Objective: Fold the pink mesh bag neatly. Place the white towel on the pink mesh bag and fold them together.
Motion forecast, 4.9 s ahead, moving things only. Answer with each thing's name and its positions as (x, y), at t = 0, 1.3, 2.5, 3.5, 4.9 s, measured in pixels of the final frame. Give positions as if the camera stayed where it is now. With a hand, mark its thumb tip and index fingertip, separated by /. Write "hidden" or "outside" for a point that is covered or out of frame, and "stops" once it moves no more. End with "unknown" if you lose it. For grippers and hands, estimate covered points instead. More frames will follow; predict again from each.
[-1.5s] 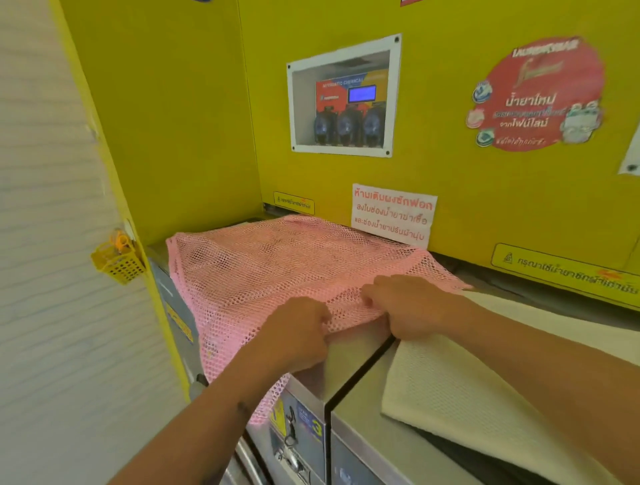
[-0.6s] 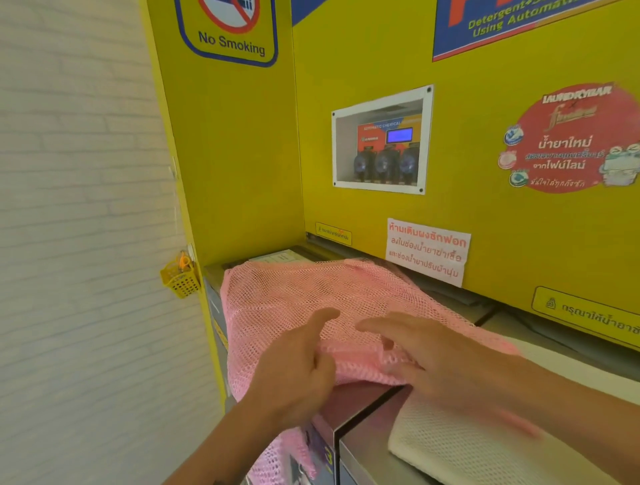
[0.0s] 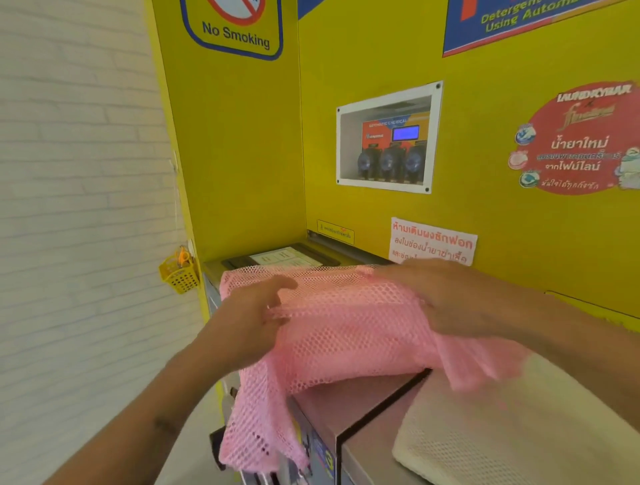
pink mesh laundry bag: (340, 330) (301, 288) (295, 296) stops
white towel: (520, 430) (520, 430) (520, 430) outside (260, 282)
left hand: (285, 313)/(299, 281) (311, 273)/(312, 261) (402, 293)/(412, 280) (454, 345)/(483, 319) (253, 288)/(252, 279)
right hand: (420, 297)/(363, 273) (371, 236)/(372, 224) (516, 327)/(510, 312) outside (310, 294)/(318, 279)

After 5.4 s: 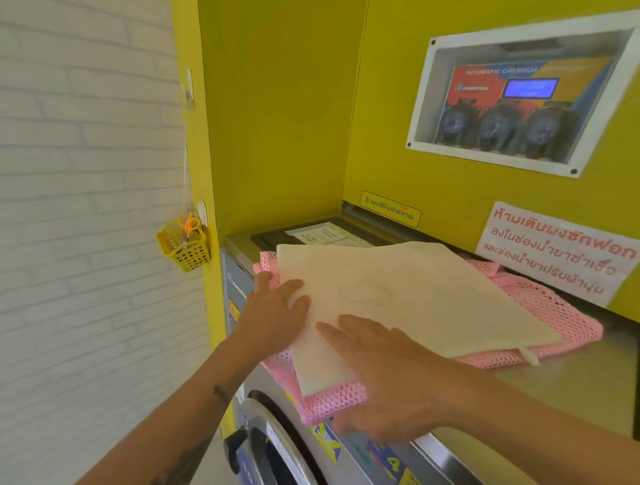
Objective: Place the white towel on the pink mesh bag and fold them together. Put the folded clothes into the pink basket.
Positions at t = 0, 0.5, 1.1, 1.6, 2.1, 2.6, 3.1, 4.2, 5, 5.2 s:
pink mesh laundry bag: (470, 358) (439, 388) outside outside (555, 380) (496, 364) (483, 355) (506, 380) outside outside
white towel: (400, 300) (419, 317) (556, 398) outside hidden hidden hidden (529, 470) outside outside
left hand: (303, 294)/(301, 281) (273, 369)/(308, 318) outside/(457, 422) outside (517, 313)/(538, 270) (484, 271)/(488, 253) (466, 245)/(465, 245) (470, 359)/(437, 308) outside outside
right hand: (341, 411)/(324, 318) (386, 400)/(354, 361) outside outside (627, 338)/(591, 291) (542, 296)/(531, 269) (521, 292)/(505, 271) (566, 392)/(552, 306) outside/(404, 455) outside

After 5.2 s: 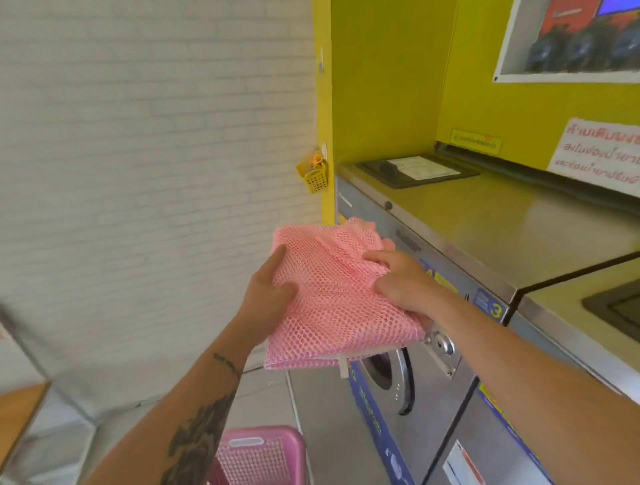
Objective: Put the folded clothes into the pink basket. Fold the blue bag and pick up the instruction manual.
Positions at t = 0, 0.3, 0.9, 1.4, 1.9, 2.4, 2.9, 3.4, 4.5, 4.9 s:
pink mesh laundry bag: (335, 295) (269, 408) outside outside outside hidden hidden hidden hidden hidden
left hand: (285, 291)/(280, 252) (232, 400)/(236, 364) outside outside (234, 469)/(243, 457) (360, 461)/(373, 477) outside unknown
right hand: (374, 294)/(357, 263) (301, 408)/(297, 374) outside outside outside/(279, 466) outside unknown

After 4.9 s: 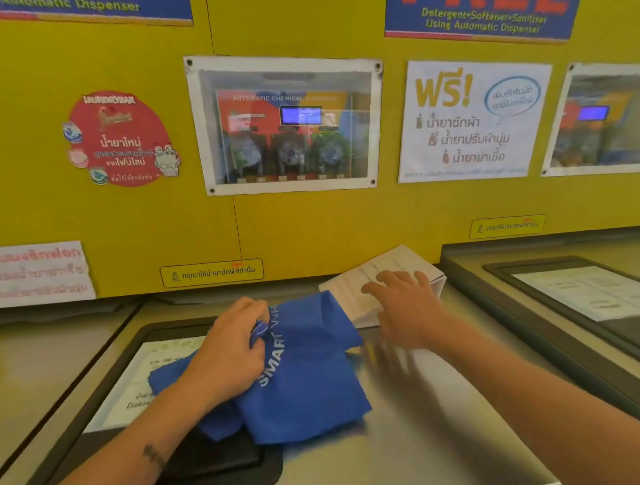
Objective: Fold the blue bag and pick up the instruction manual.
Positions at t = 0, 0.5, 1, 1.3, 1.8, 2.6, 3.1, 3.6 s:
blue fabric bag: (280, 370) (121, 359) (72, 401) (199, 363) (202, 371) outside outside outside
white instruction sign: (380, 285) (380, 285) (380, 285) (380, 285) (366, 281) (5, 297) outside outside
left hand: (255, 342)/(260, 336) (116, 307)/(122, 309) (95, 328)/(106, 296) (224, 314)/(242, 270) (216, 320)/(232, 292) outside outside outside
right hand: (374, 321)/(362, 288) (158, 352)/(149, 285) (256, 327)/(242, 283) (368, 338)/(353, 289) (371, 298)/(355, 280) (51, 279)/(36, 269) (48, 283)/(22, 264) (59, 317)/(65, 281)

